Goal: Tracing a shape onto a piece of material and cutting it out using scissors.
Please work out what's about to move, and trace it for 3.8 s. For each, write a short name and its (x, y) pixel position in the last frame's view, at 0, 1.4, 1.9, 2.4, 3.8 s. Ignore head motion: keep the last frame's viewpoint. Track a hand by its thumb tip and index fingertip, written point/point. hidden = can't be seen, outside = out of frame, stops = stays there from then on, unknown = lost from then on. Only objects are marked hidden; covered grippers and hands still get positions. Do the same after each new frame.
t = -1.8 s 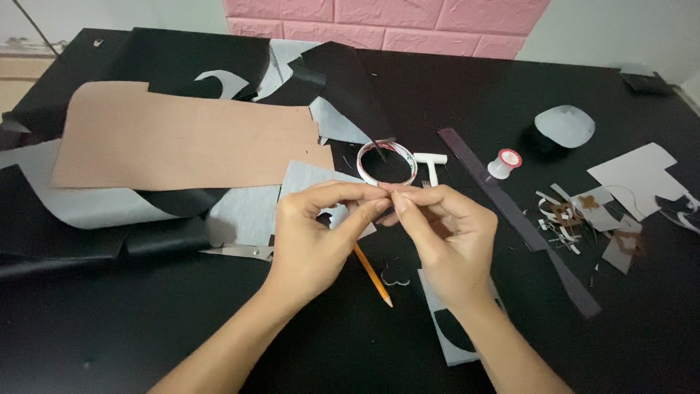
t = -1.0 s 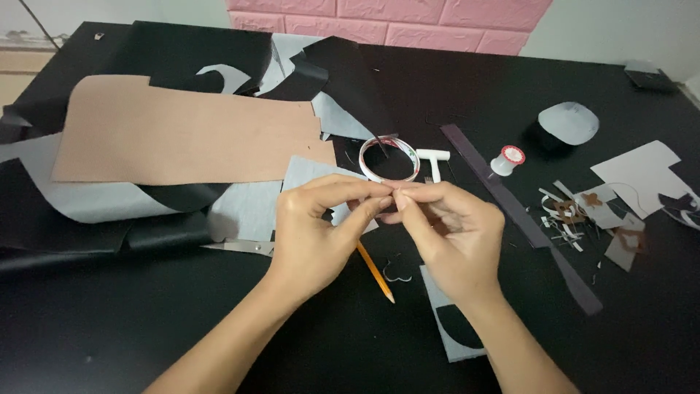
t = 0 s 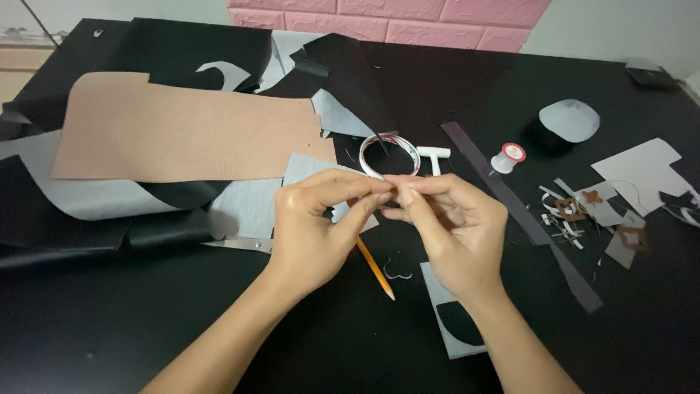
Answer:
sewing needle: (392, 189) (390, 189) (388, 191) (375, 195) (261, 103)
length of white thread: (396, 187) (393, 187) (394, 194) (397, 195) (355, 166)
left hand: (382, 196)/(394, 186) (379, 193)/(391, 185) (369, 201)/(385, 188) (365, 202)/(375, 194) (266, 98)/(273, 106)
right hand: (403, 192)/(394, 182) (394, 192)/(390, 177) (407, 183)/(398, 164) (462, 158)/(465, 151) (423, 198)/(417, 194)

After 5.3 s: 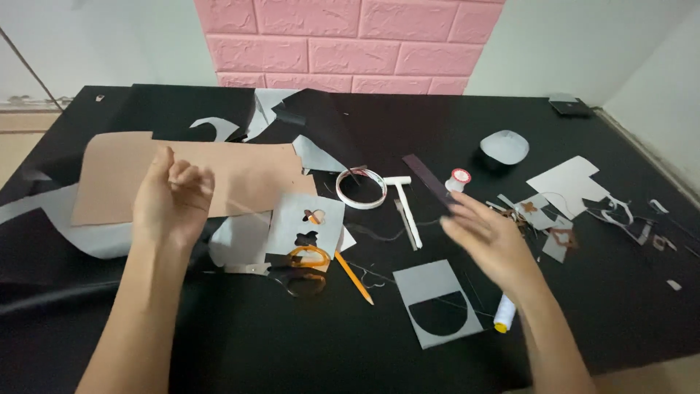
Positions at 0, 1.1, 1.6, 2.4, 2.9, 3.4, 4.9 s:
orange-handled scissors: (266, 267) (266, 267) (287, 278) (444, 266) (429, 265) (412, 267) (419, 267)
sewing needle: (166, 149) (101, 152) (92, 151) (83, 151) (74, 151) (76, 151) (222, 185)
length of white thread: (339, 259) (242, 225) (245, 226) (252, 229) (243, 230) (240, 231) (296, 225)
left hand: (163, 148)/(170, 160) (105, 156)/(102, 175) (96, 155)/(94, 180) (82, 153)/(88, 162) (75, 151)/(83, 171) (83, 150)/(86, 180) (226, 194)/(223, 198)
right hand: (445, 224)/(455, 192) (316, 262)/(308, 265) (336, 285)/(306, 271) (463, 249)/(444, 278) (419, 272)/(427, 243) (411, 276)/(429, 275) (416, 162)/(403, 174)

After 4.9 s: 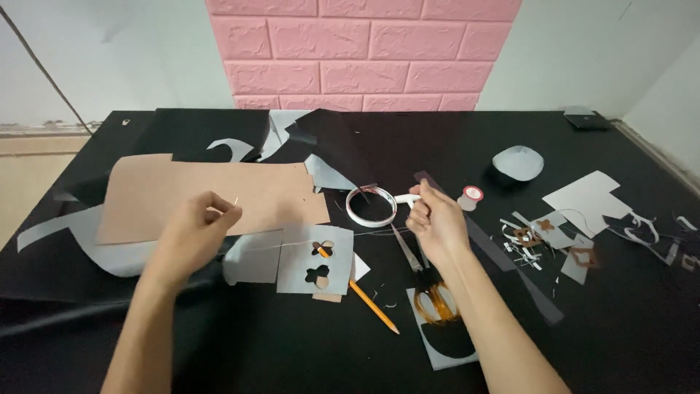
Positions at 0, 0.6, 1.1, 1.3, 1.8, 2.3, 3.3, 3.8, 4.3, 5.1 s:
sewing needle: (235, 204) (233, 211) (231, 218) stops
length of white thread: (306, 242) (300, 261) (255, 262) (255, 260) (259, 261) (253, 261) (261, 259) (262, 260) (258, 261) (255, 261)
left hand: (239, 212)/(236, 216) (235, 191)/(221, 164) (349, 243)/(351, 237) (342, 246)/(349, 243) (356, 260)/(359, 255) (341, 249)/(347, 242) (355, 256)/(361, 246) (353, 253)/(356, 248) (338, 237)/(344, 240) (331, 230)/(338, 231)
right hand: (425, 179)/(412, 191) (398, 191)/(338, 214) (407, 207)/(339, 209) (405, 211)/(341, 206) (397, 226)/(359, 193) (393, 213)/(350, 202) (415, 213)/(359, 197) (410, 213)/(357, 194) (340, 237)/(325, 229) (344, 241)/(335, 233)

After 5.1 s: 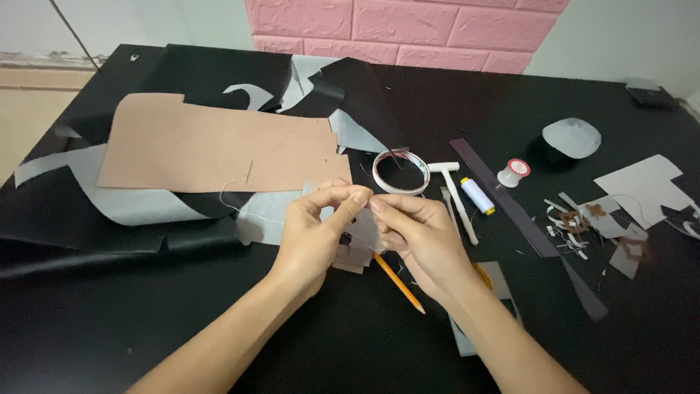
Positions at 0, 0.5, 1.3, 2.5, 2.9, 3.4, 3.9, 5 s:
length of white thread: (273, 221) (275, 221) (269, 219) (263, 217) (253, 214) (254, 214) (248, 207) (251, 212)
left hand: (360, 194)/(368, 196) (358, 186)/(371, 186) (379, 204)/(376, 190) (359, 195)/(356, 212) (368, 208)/(379, 196) (358, 194)/(357, 208) (345, 190)/(344, 200) (367, 207)/(368, 205)
right hand: (373, 209)/(362, 199) (375, 207)/(364, 194) (371, 210)/(362, 195) (371, 215)/(355, 209) (377, 214)/(359, 207) (389, 191)/(355, 207) (388, 200)/(360, 190) (371, 209)/(362, 201)

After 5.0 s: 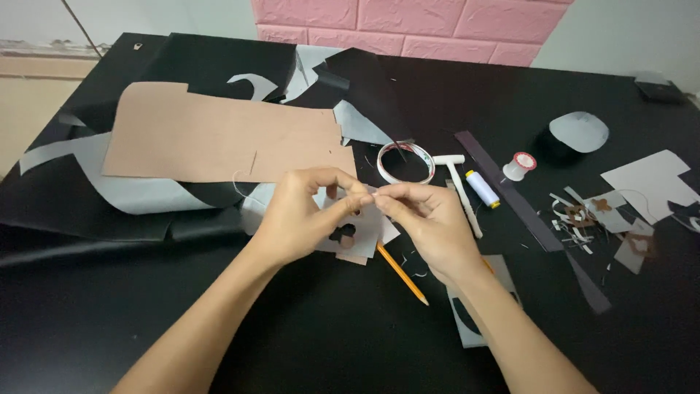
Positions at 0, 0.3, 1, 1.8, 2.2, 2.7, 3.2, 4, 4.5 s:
left hand: (373, 199)/(374, 197) (375, 200)/(376, 201) (368, 195)/(385, 189) (367, 193)/(366, 191) (363, 189)/(370, 192) (370, 187)/(369, 184) (370, 192)/(379, 190) (365, 185)/(368, 186) (356, 180)/(361, 178)

